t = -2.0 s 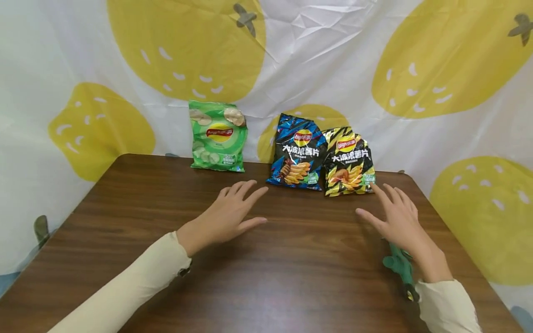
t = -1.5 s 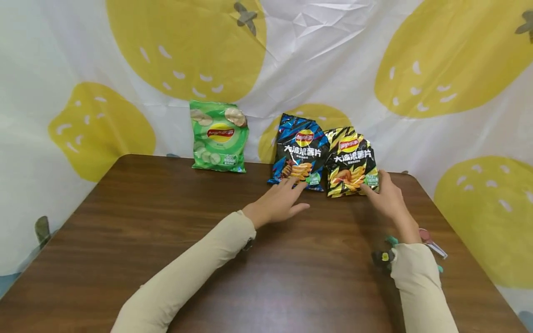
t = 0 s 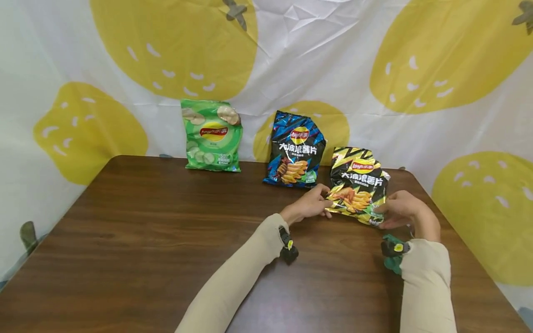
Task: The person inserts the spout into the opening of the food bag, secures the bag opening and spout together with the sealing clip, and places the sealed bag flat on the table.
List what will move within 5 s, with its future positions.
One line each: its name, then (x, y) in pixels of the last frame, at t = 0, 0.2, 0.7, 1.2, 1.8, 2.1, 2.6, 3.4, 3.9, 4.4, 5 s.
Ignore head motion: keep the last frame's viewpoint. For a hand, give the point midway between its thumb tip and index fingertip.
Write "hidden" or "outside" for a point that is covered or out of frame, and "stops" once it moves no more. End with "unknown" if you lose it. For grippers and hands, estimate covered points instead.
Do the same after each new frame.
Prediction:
yellow and black chip bag: (358, 186) (359, 185) (355, 175) (332, 176) (288, 207) (275, 224) stops
teal sealing clip: (404, 266) (404, 266) (404, 266) (404, 266) (404, 266) (404, 266) (403, 266) (402, 265) (378, 256) (313, 259) (296, 263)
teal round spout: (392, 266) (392, 266) (392, 266) (392, 266) (392, 266) (392, 266) (391, 264) (390, 263) (368, 260) (317, 273) (297, 277)
left hand: (331, 194) (331, 197) (326, 190) (307, 195) (263, 232) (252, 242) (252, 251) (252, 249) (250, 240) (275, 249) (274, 255)
right hand: (373, 210) (372, 210) (367, 201) (350, 202) (314, 234) (304, 248) (350, 236) (392, 252) (367, 246) (313, 250) (290, 255)

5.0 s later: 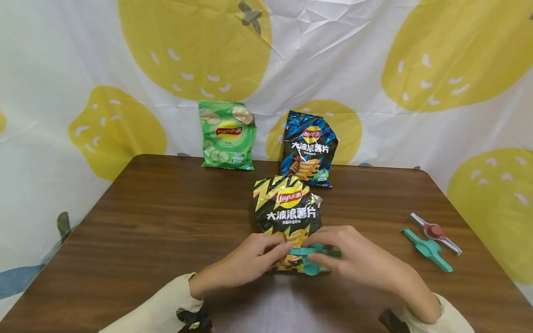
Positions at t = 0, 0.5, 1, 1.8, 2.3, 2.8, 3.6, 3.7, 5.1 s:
yellow and black chip bag: (287, 221) (287, 221) (287, 221) (287, 221) (287, 221) (287, 221) (297, 217) (296, 216) (301, 210)
teal sealing clip: (313, 252) (310, 247) (308, 253) (292, 272) (310, 287) (297, 278) stops
teal round spout: (311, 268) (312, 265) (310, 266) outside outside (264, 332) (336, 192) (334, 196) hidden
left hand: (289, 248) (288, 244) (290, 243) (286, 262) (288, 268) (282, 270) (276, 233) (280, 211) (281, 178)
right hand: (305, 248) (307, 245) (307, 249) (291, 301) unknown

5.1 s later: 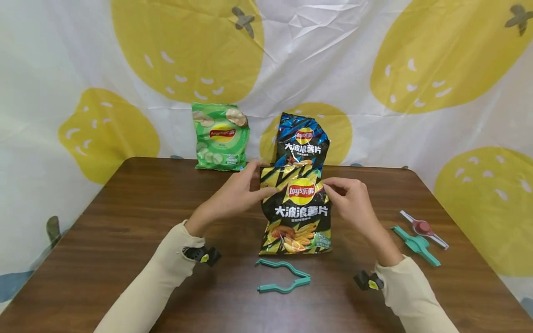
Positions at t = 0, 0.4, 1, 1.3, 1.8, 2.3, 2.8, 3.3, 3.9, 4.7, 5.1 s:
yellow and black chip bag: (296, 210) (284, 215) (282, 218) (283, 216) (283, 218) (283, 221) (281, 221) (282, 231) (280, 223) (272, 219) (287, 222)
teal round spout: hidden (317, 191) (310, 195) (315, 191) (314, 186) (313, 188) (309, 190) (314, 190) (310, 188) (300, 194) (312, 187)
left hand: (276, 179) (275, 179) (282, 174) (287, 177) (289, 181) (297, 187) (298, 184) (307, 194) (304, 193) (280, 180) (307, 187)
right hand: (320, 183) (313, 188) (307, 194) (314, 188) (316, 184) (310, 189) (302, 190) (307, 188) (305, 187) (296, 193) (306, 185)

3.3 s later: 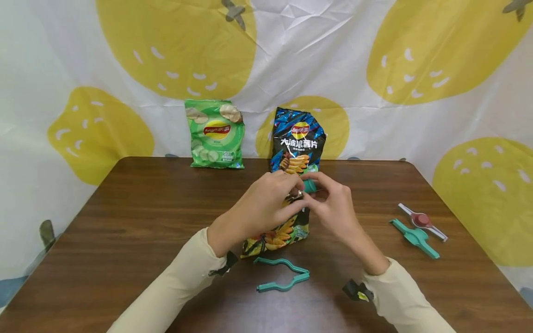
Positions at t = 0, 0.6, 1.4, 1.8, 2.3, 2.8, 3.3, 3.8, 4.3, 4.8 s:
yellow and black chip bag: (278, 228) (276, 221) (268, 217) (283, 219) (280, 223) (281, 225) (262, 223) (261, 221) (260, 221) (255, 221)
teal sealing clip: (288, 274) (288, 274) (288, 274) (288, 274) (288, 274) (288, 274) (279, 279) (276, 279) (286, 274) (304, 231)
teal round spout: (310, 186) (305, 185) (295, 191) (307, 184) (303, 191) (299, 189) (283, 187) (280, 186) (278, 185) (275, 182)
left hand: (302, 190) (299, 189) (275, 177) (302, 183) (305, 190) (300, 188) (287, 186) (283, 185) (281, 184) (279, 182)
right hand: (302, 184) (301, 184) (291, 190) (301, 182) (302, 177) (304, 183) (288, 269) (286, 282) (295, 276) (308, 239)

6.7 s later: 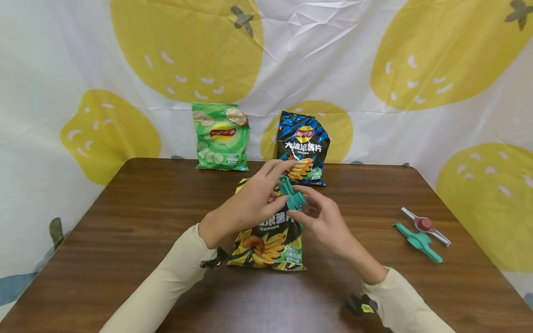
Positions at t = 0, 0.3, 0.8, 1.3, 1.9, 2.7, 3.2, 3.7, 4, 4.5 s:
yellow and black chip bag: (268, 228) (267, 228) (271, 231) (270, 239) (269, 240) (267, 246) (267, 247) (268, 245) (266, 249) (270, 228)
teal sealing clip: (291, 197) (289, 196) (290, 199) (290, 207) (291, 206) (290, 212) (291, 213) (291, 209) (287, 208) (296, 196)
teal round spout: (299, 199) (298, 198) (299, 201) (297, 202) (297, 203) (297, 208) (297, 208) (298, 208) (296, 210) (304, 197)
left hand: (294, 180) (283, 196) (289, 192) (289, 194) (287, 194) (292, 195) (294, 196) (288, 186) (277, 199) (279, 180)
right hand: (291, 198) (290, 199) (291, 200) (296, 199) (297, 198) (296, 204) (295, 204) (293, 207) (292, 206) (302, 196)

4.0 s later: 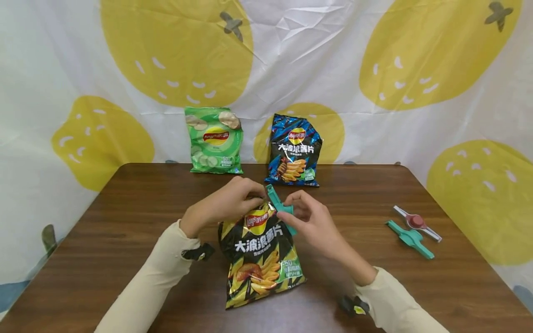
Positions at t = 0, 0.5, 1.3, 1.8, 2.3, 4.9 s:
yellow and black chip bag: (260, 250) (264, 229) (271, 234) (265, 233) (267, 233) (261, 218)
teal sealing clip: (280, 208) (288, 196) (291, 190) (286, 194) (288, 218) (296, 221)
teal round spout: (288, 210) (296, 197) (298, 194) (293, 195) (291, 196) hidden
left hand: (270, 200) (272, 181) (290, 190) (280, 184) (282, 181) (291, 231)
right hand: (285, 206) (294, 196) stops

